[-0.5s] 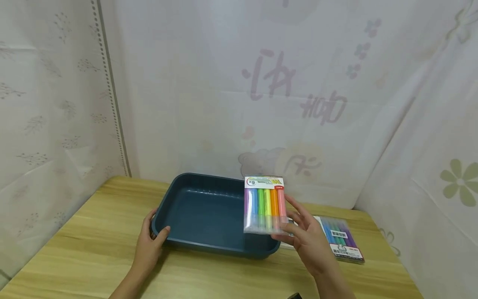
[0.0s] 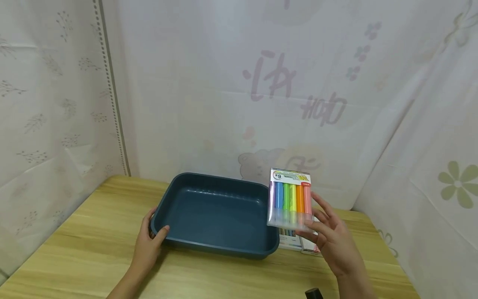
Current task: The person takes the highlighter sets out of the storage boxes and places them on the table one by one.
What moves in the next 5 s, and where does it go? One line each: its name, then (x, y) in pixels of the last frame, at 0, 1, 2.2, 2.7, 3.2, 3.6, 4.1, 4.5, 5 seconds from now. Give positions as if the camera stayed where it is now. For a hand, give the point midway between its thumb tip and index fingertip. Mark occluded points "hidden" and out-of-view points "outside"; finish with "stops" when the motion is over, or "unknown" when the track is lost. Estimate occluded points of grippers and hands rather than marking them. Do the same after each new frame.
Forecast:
pack of rainbow highlighters: (290, 200) (325, 202) (342, 218) (352, 225) (360, 231) (367, 235) (368, 241) stops
right hand: (318, 204) (353, 206) (369, 218) (381, 222) unknown

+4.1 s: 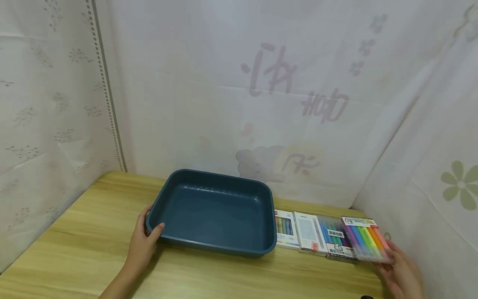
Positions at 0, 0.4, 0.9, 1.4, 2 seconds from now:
right hand: (400, 244) (398, 246) (390, 246) (393, 250) (396, 253)

